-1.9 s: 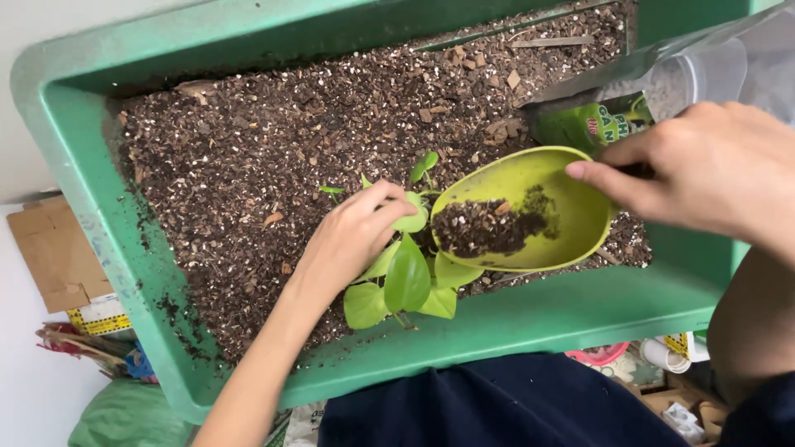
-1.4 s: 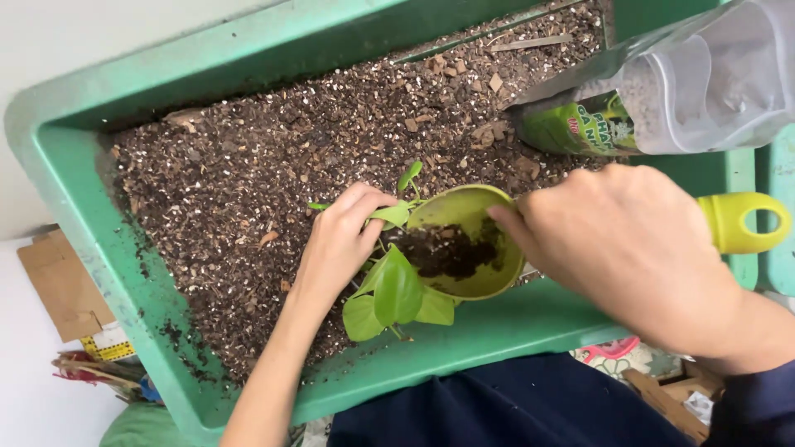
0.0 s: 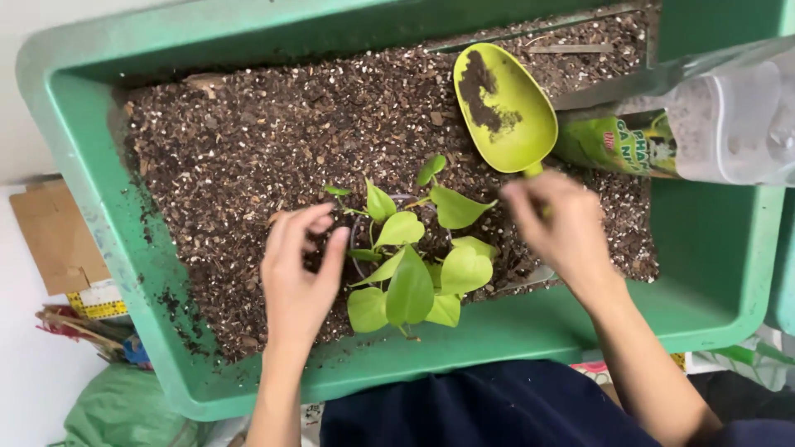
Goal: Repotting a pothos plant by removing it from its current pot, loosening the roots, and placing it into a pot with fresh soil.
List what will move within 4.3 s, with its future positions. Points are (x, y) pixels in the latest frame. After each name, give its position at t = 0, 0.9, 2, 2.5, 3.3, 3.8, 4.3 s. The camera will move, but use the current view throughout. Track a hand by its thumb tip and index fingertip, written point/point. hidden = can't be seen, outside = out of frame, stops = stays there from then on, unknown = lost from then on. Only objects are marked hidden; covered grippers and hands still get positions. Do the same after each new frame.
potted pothos plant: (405, 246) (410, 251) (403, 250) (394, 253) stops
left hand: (345, 232)/(331, 204) (363, 225)/(352, 204) (318, 227)/(358, 218) (340, 227)/(350, 214) (333, 239)/(348, 227) (332, 232)/(339, 223) (335, 234)/(340, 228)
right hand: (509, 187)/(518, 167) (466, 215)/(459, 201) (455, 242)/(444, 220) (464, 247)/(445, 232) (365, 198)/(351, 201) (371, 212)/(352, 212) (382, 204)/(369, 206)

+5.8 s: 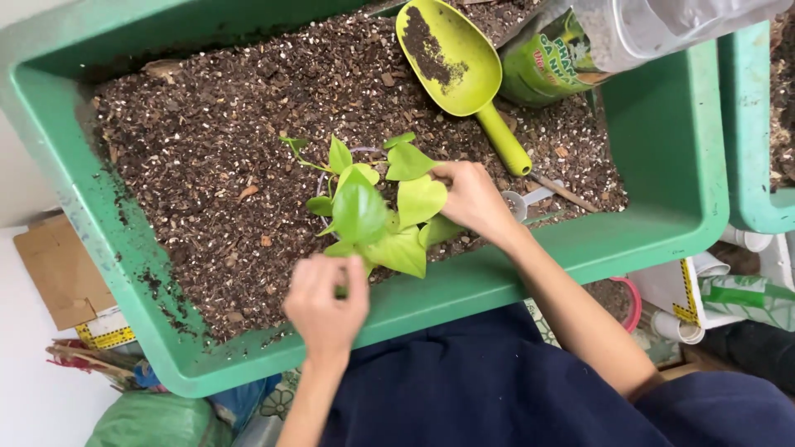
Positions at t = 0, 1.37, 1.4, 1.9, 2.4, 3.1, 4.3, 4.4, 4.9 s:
potted pothos plant: (378, 202) (366, 210) (364, 210) (353, 210) (359, 205) (389, 183) (371, 203) stops
left hand: (349, 255)/(344, 265) (357, 255)/(366, 226) (356, 254)/(365, 223) (360, 243)/(357, 212) (364, 291)/(373, 270) (336, 211)/(325, 195) (262, 228)/(298, 211) (266, 236)/(306, 216) (336, 258)/(327, 232)
right hand: (421, 190)/(423, 176) (399, 289)/(377, 275) (393, 285)/(370, 271) (382, 217)/(338, 192) (444, 110)/(442, 76) (425, 178)/(421, 162) (427, 204)/(420, 187) (427, 204)/(420, 187) (422, 208)/(417, 188)

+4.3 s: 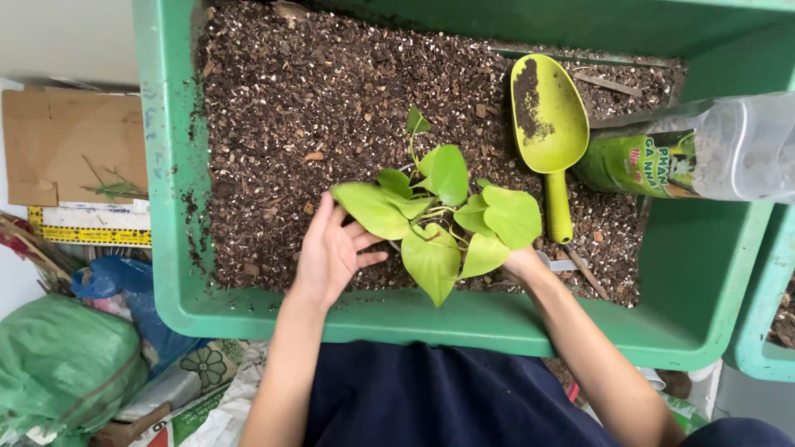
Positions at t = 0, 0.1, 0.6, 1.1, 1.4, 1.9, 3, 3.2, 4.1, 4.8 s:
potted pothos plant: (435, 214) (435, 214) (433, 216) (437, 214) (438, 217) (434, 214) (437, 208) (433, 208) (431, 209) (444, 148)
left hand: (336, 199)/(369, 196) (332, 208)/(373, 203) (394, 255)/(397, 227) (407, 245)/(400, 196) (386, 240)/(374, 203) (322, 190)/(332, 178) (404, 203)/(395, 187) (400, 203)/(389, 188) (384, 197)/(386, 193) (385, 162)/(401, 153)
right hand: (473, 232)/(470, 213) (473, 232)/(470, 214) (468, 234)/(469, 213) (463, 232)/(465, 216) (517, 228)/(506, 211) (496, 152)/(485, 142) (457, 197)/(441, 175) (457, 197)/(441, 175) (568, 188)/(556, 177) (576, 277)/(574, 261)

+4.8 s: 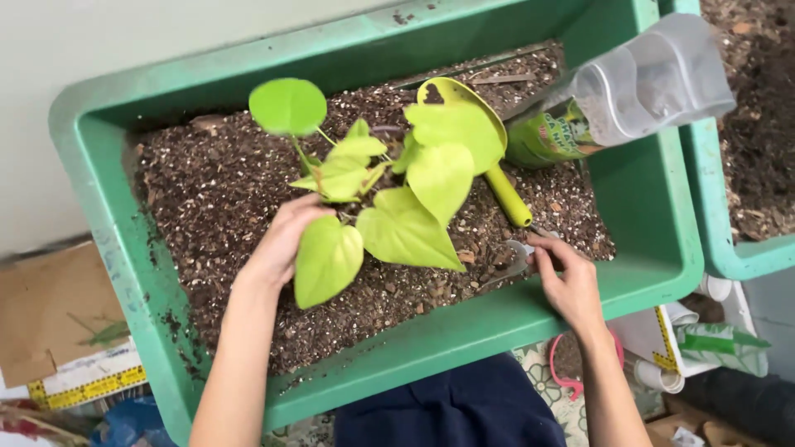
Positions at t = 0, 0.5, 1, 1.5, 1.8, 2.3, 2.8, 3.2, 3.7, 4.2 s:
potted pothos plant: (370, 186) (426, 166) (641, 254) (468, 253) (439, 248) (423, 231) (418, 232) (397, 249) stops
small wooden-handled trowel: (543, 232) (543, 232) (543, 232) (543, 232) (543, 232) (543, 232) (556, 233) (633, 221) (744, 97) (700, 93)
clear fertilizer bag with green label: (611, 102) (611, 102) (611, 102) (611, 102) (611, 102) (611, 102) (611, 102) (611, 102) (611, 102) (630, 119)
left hand: (329, 217)/(342, 203) (370, 193)/(378, 168) (589, 264)/(593, 243) (413, 278)/(418, 261) (387, 245)/(394, 225) (374, 227)/(379, 201) (390, 193)/(400, 177) (307, 202)/(299, 180) (661, 177)/(664, 122) (691, 177)/(688, 58)
right hand: (539, 251)/(532, 237) (586, 233)/(584, 221) (694, 245)/(688, 229) (732, 90)/(712, 74) (623, 93)/(619, 90) (636, 71)/(649, 50) (556, 242)/(558, 232) (667, 239)/(668, 227) (790, 107)/outside (736, 128)/(736, 129)

